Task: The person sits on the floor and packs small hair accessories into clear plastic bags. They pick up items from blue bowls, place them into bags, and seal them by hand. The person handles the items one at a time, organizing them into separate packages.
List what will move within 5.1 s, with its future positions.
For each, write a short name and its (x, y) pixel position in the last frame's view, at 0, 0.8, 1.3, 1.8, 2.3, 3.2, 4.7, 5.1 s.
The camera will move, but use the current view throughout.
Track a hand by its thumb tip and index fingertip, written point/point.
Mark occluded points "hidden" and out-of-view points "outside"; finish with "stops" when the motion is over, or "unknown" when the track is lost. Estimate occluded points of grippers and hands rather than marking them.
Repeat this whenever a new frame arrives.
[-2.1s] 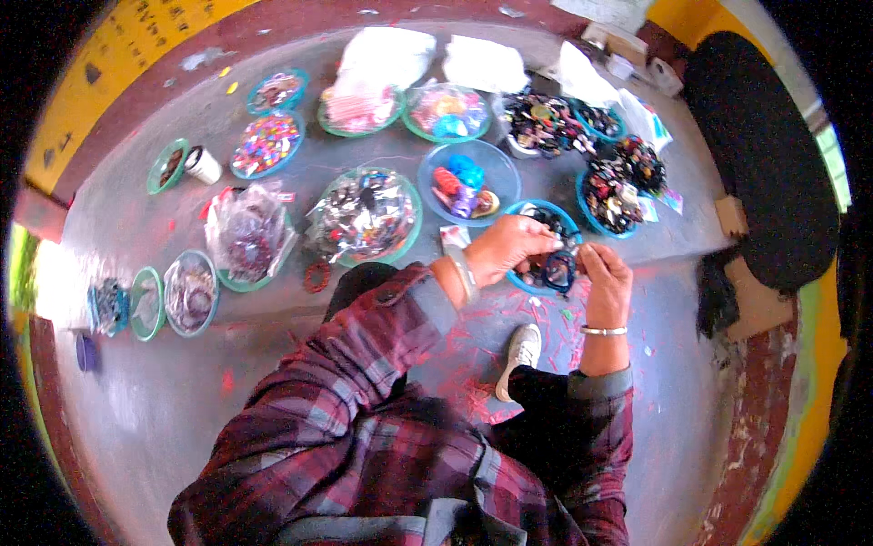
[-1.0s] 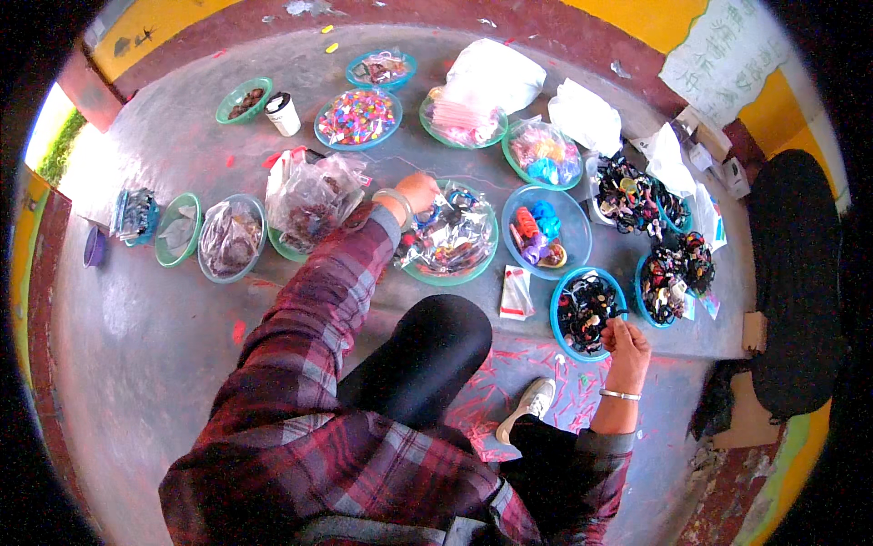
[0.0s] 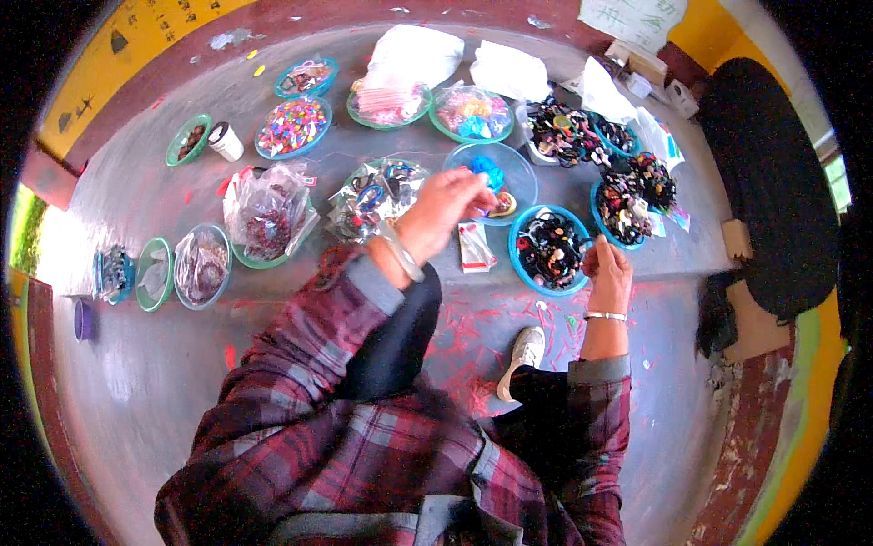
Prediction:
stack of empty clear bags with red strips: (475, 248) (475, 249) (517, 249) (551, 252) (565, 266) (555, 255) (526, 236) (477, 251)
left hand: (481, 178)/(490, 194) (471, 243)/(470, 252) (510, 248)/(504, 250) (538, 255)/(539, 250) (553, 257)/(563, 261) (549, 250)/(544, 256) (523, 225)/(532, 232) (479, 243)/(482, 246)
right hand: (604, 238)/(593, 250) (613, 256)/(599, 271) (568, 256)/(567, 258) (558, 254)/(557, 258) (576, 255)/(566, 255) (573, 250)/(569, 253) (618, 249)/(609, 246) (623, 251)/(613, 248)

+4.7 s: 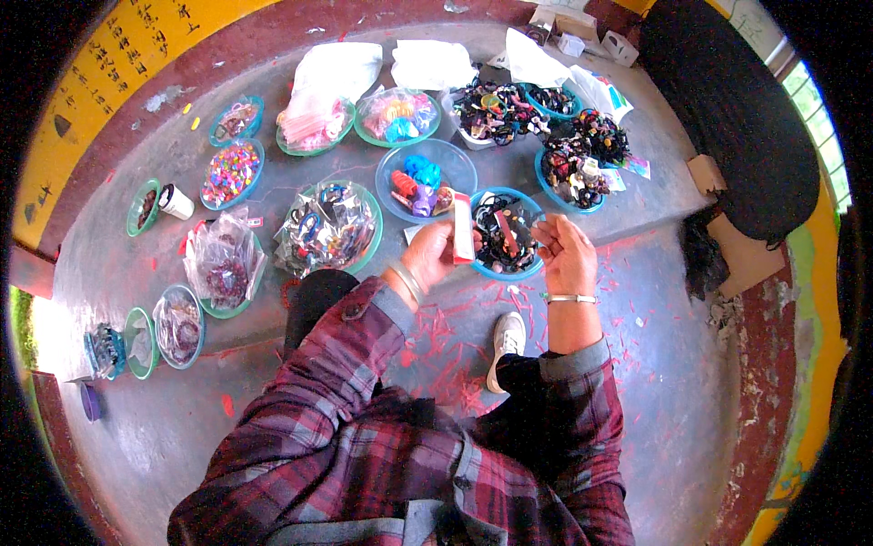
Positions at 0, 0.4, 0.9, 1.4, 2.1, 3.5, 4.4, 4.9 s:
stack of empty clear bags with red strips: (462, 229) (429, 252) (426, 255) (403, 258) stops
single clear plastic bag: (513, 235) (516, 235) (509, 238) (504, 225) (499, 210) (502, 226) (497, 227) (486, 294)
left hand: (459, 218)/(471, 223) (430, 244)/(434, 246) (419, 238)/(421, 236) (498, 232)/(507, 234) (480, 209)/(491, 229) (492, 230)/(496, 232) (495, 231)/(498, 233) (475, 301)/(483, 302)
right hand: (564, 219)/(554, 218) (568, 220)/(557, 219) (560, 222)/(548, 222) (555, 216)/(541, 214) (514, 237)/(514, 219) (507, 239)/(509, 241) (506, 242)/(505, 243) (489, 314)/(485, 311)

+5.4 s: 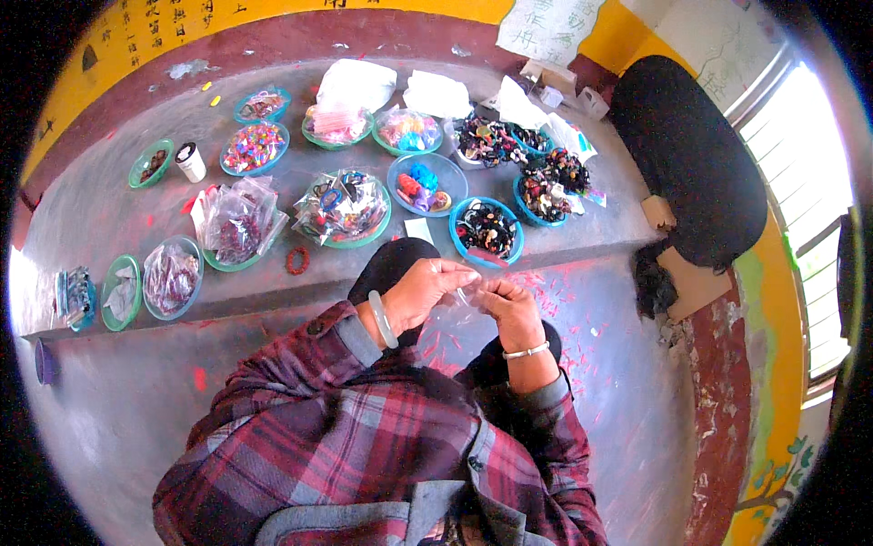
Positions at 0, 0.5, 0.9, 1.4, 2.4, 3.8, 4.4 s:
single clear plastic bag: (461, 300) (467, 283) (483, 289) (528, 284) (483, 291) stops
left hand: (468, 273)/(476, 280) (468, 278)/(481, 279) (487, 264)/(499, 269) (522, 275)/(524, 271) (476, 286)/(480, 293) (472, 290)/(484, 291) (474, 290)/(487, 291)
right hand: (479, 295)/(478, 292) (489, 298)/(485, 277) (505, 307)/(502, 299) (533, 302)/(530, 298) (491, 296)/(487, 298) (485, 304)/(488, 280) (486, 307)/(490, 284)

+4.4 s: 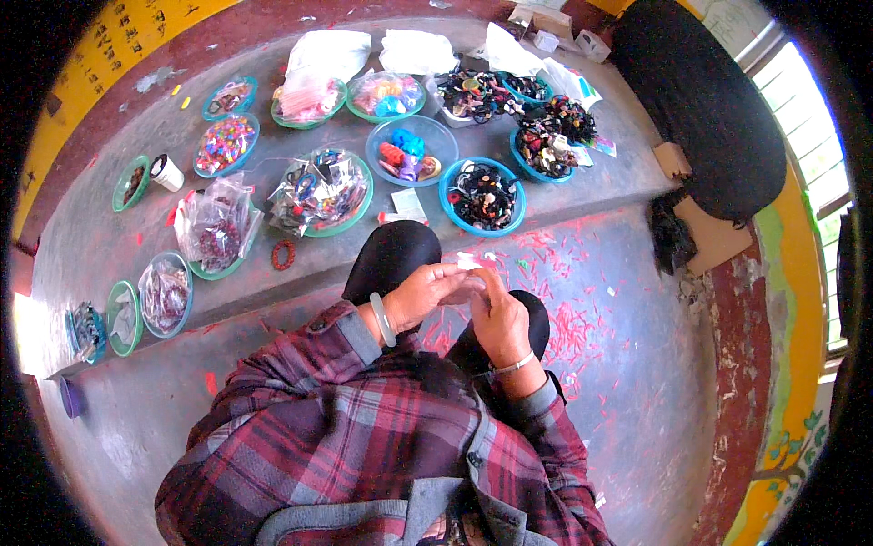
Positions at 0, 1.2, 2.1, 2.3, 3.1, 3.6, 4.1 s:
single clear plastic bag: (467, 277) (472, 299) (466, 309) (466, 304) (465, 305) (467, 301) (461, 282)
left hand: (463, 276)/(480, 274) (468, 291)/(478, 288) (470, 287)/(487, 296) (466, 287)/(484, 297) (469, 297)/(484, 296) (470, 292)/(483, 293) (460, 269)/(472, 274)
right hand: (478, 295)/(481, 268) (464, 309)/(471, 306) (482, 307)/(479, 308) (487, 307)/(485, 310) (488, 305)/(487, 306) (484, 304)/(484, 303) (475, 285)/(480, 284)

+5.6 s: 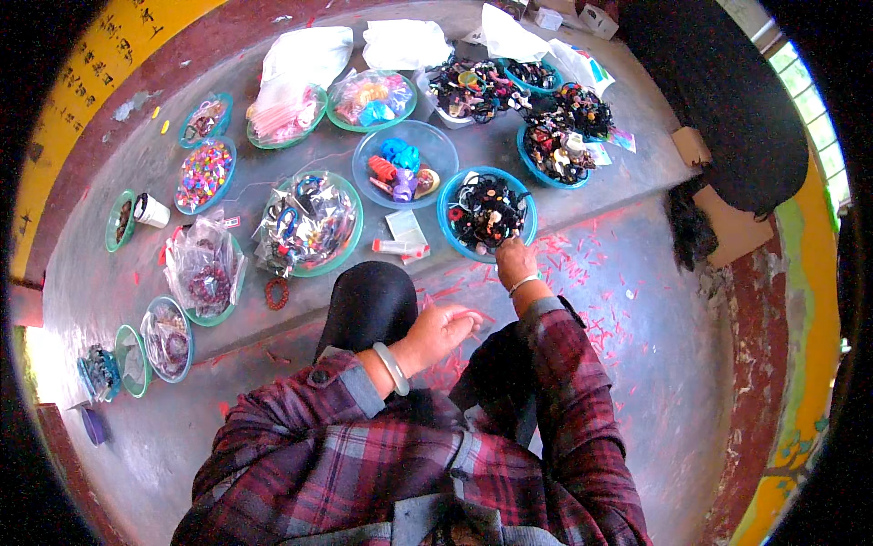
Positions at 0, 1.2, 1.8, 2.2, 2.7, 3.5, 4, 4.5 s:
black hair ties with yellow and brown charms: hidden hidden (520, 208) (523, 215) (520, 259) (517, 299) (513, 305) (511, 313)
right hand: (503, 258)/(503, 257) (492, 235)/(494, 225) (526, 205)/(522, 204) (546, 206)/(535, 205) (542, 257)/(533, 233) (531, 302)/(530, 281) (530, 311)/(524, 289) (520, 318)/(521, 297)

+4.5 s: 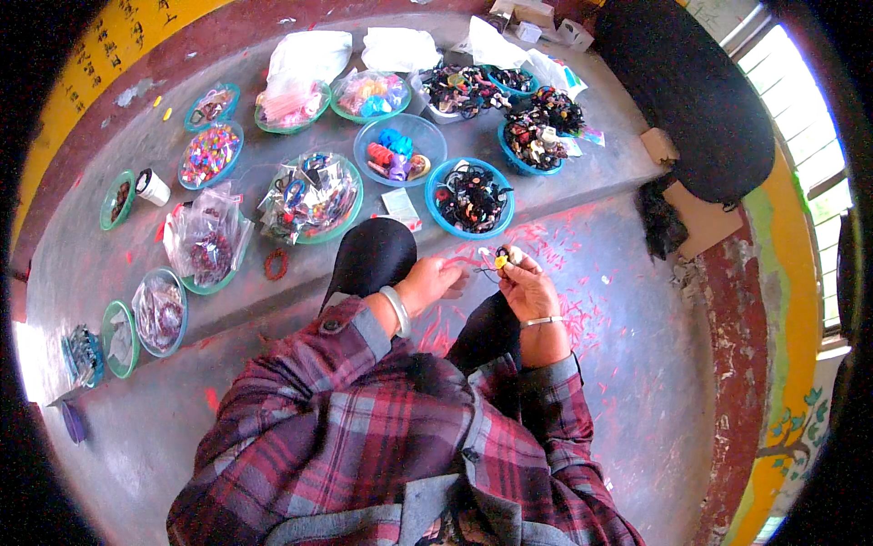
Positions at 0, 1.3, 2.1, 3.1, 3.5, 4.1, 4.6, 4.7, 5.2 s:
single clear plastic bag: (460, 274) (464, 287) (463, 289) (461, 292) (460, 294) (456, 290) (454, 298) (453, 298) (461, 284)
black hair ties with yellow and brown charms: (499, 262) (479, 279) (479, 279) (472, 285) (475, 285) (471, 287) (471, 292) (471, 292) (471, 284)
right hand: (508, 265)/(507, 249) (483, 280)/(483, 272) (483, 281)/(480, 275) (478, 286)/(473, 278) (482, 291)/(471, 262) (476, 297)/(466, 252) (470, 303)/(452, 255) (472, 303)/(457, 253) (492, 282)/(488, 272)

